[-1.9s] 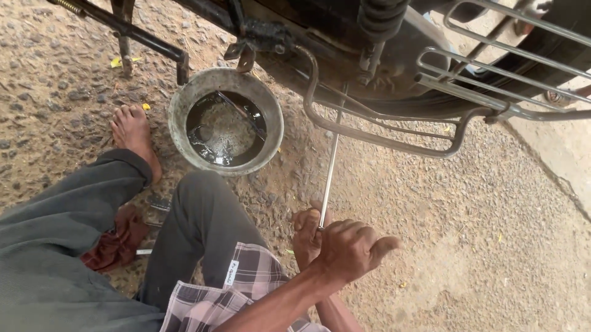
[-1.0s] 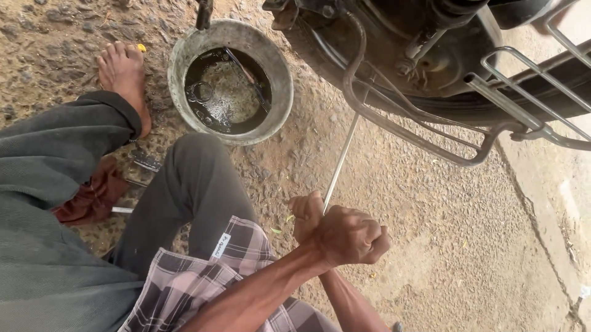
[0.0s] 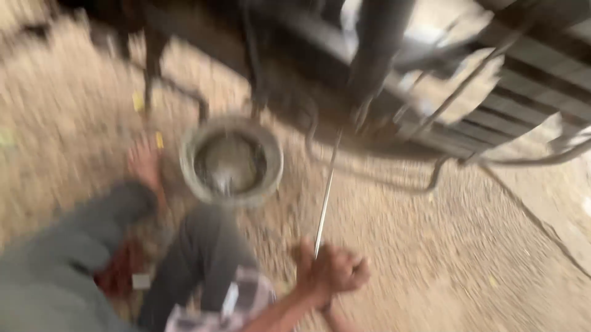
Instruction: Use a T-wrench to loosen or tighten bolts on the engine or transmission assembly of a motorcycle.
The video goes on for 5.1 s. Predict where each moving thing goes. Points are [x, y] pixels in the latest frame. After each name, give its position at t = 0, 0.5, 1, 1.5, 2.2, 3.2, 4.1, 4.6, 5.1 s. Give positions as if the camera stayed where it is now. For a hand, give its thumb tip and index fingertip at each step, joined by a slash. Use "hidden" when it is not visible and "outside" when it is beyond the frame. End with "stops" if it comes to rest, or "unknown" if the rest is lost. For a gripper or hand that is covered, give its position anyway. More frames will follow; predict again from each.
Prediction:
long steel T-wrench: [327, 194] [327, 180] [308, 182] [312, 178] [333, 200] [321, 201] [328, 199] [318, 190] [327, 195]
left hand: [365, 262]/[347, 268] [357, 242]/[339, 255] [336, 261]/[316, 265] [306, 232]/[295, 234] [304, 236]/[297, 248] [296, 241]/[292, 252] [316, 250]/[309, 255] [327, 240]/[311, 245] [335, 232]/[321, 215]
right hand: [305, 216]/[302, 229] [289, 229]/[291, 241] [281, 229]/[281, 233] [272, 231]/[277, 234] [307, 262]/[313, 266] [374, 249]/[356, 246] [380, 245]/[354, 247] [356, 228]/[336, 248] [350, 251]/[332, 237]

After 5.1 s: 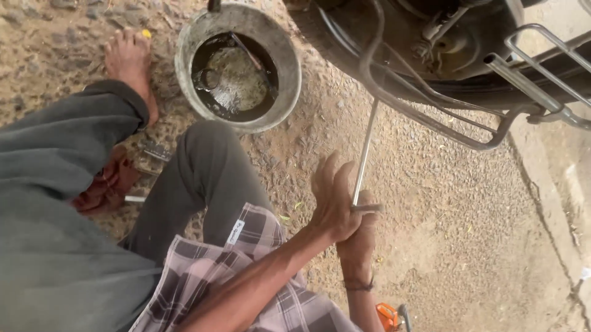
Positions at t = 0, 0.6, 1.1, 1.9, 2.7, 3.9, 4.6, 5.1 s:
long steel T-wrench: [366, 148] [369, 148] [361, 144] [363, 136] [363, 132] [385, 147] [376, 148] [378, 150]
left hand: [370, 194]/[355, 170] [366, 221]/[347, 178] [321, 186]/[315, 192] [349, 199]/[326, 199] [339, 192]/[332, 195] [371, 215]/[343, 205] [334, 204]/[336, 209] [357, 197]/[352, 196]
right hand: [380, 214]/[360, 194] [339, 212]/[336, 212] [344, 206]/[352, 212] [347, 206]/[348, 211] [352, 206]/[354, 212] [437, 217]/[411, 212] [446, 206]/[413, 227] [450, 197]/[418, 234]

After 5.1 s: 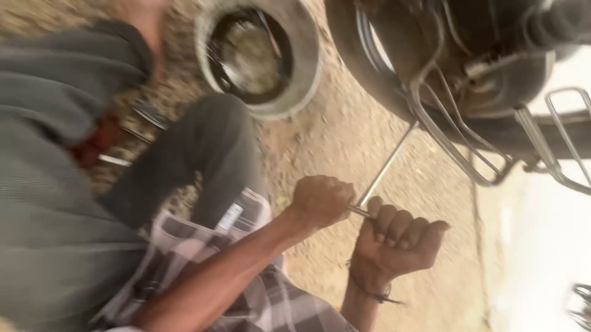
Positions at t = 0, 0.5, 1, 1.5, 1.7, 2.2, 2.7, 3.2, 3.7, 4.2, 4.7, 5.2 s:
long steel T-wrench: [390, 163] [359, 186] [376, 165] [389, 164] [386, 161] [400, 149] [390, 147] [392, 142] [395, 161] [389, 155] [387, 153] [381, 157]
left hand: [352, 205]/[348, 204] [348, 194]/[344, 198] [377, 188]/[379, 181] [393, 178]/[391, 174] [391, 170]/[389, 159] [400, 163]/[397, 148] [394, 155]/[396, 146] [392, 151]/[394, 158] [392, 204]/[377, 194] [385, 206]/[346, 201] [370, 210]/[338, 213] [364, 209]/[339, 212]
right hand: [453, 226]/[415, 255] [345, 256]/[347, 269] [348, 244]/[347, 229] [358, 223]/[365, 210] [365, 216]/[368, 204] [378, 206]/[380, 201] [372, 196]/[366, 189] [369, 192]/[361, 195] [371, 198]/[367, 186] [371, 198]/[355, 206] [375, 204]/[367, 204] [360, 198]/[354, 209]

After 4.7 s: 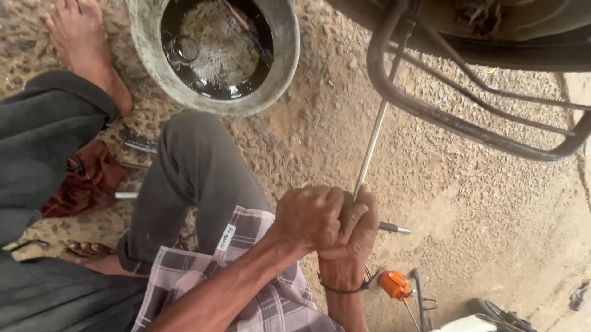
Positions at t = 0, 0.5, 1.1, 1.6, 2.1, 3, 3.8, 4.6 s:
long steel T-wrench: [377, 127] [370, 134] [371, 143] [369, 129] [377, 137] [352, 139] [345, 133] [342, 120]
left hand: [363, 211]/[331, 215] [356, 209]/[332, 212] [367, 242]/[321, 226] [363, 218]/[320, 224] [349, 217]/[328, 217] [332, 223]/[324, 206] [317, 180]/[320, 158] [301, 179]/[310, 163]
right hand: [373, 198]/[360, 202] [357, 188]/[350, 204] [405, 219]/[379, 180] [433, 219]/[395, 219] [406, 234]/[368, 231] [352, 239]/[329, 222] [432, 206]/[506, 140] [464, 121]/[463, 113]

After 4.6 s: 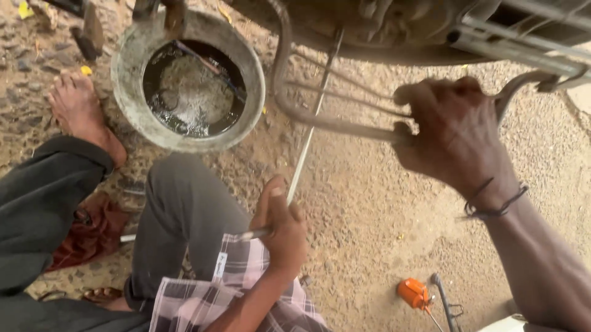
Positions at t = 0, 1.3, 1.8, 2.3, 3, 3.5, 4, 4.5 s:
long steel T-wrench: [309, 136] [318, 141] [312, 143] [317, 155] [300, 257] [289, 269] [305, 131] [330, 118]
left hand: [282, 195]/[288, 179] [297, 234]/[246, 214] [273, 219]/[264, 212] [291, 223]/[280, 228] [318, 232]/[310, 240] [296, 241]/[295, 242] [312, 151]/[323, 158] [336, 125]/[343, 124]
right hand: [409, 117]/[406, 109] [297, 219]/[293, 216] [293, 216]/[287, 213] [310, 237]/[316, 237] [324, 259]/[340, 267] [306, 327]/[326, 318] [307, 220]/[307, 197] [323, 186]/[319, 178]

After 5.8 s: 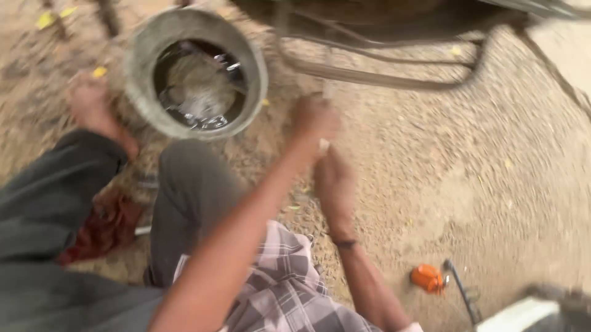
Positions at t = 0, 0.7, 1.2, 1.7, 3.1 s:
long steel T-wrench: [326, 97] [337, 102] [341, 102] [326, 99] [294, 176]
left hand: [332, 106]/[330, 112] [307, 171]/[292, 184] unknown
right hand: [327, 156]/[317, 162] [327, 155]/[315, 149] [315, 164]/[311, 164] [289, 166]/[289, 160] [334, 193]/[335, 179]

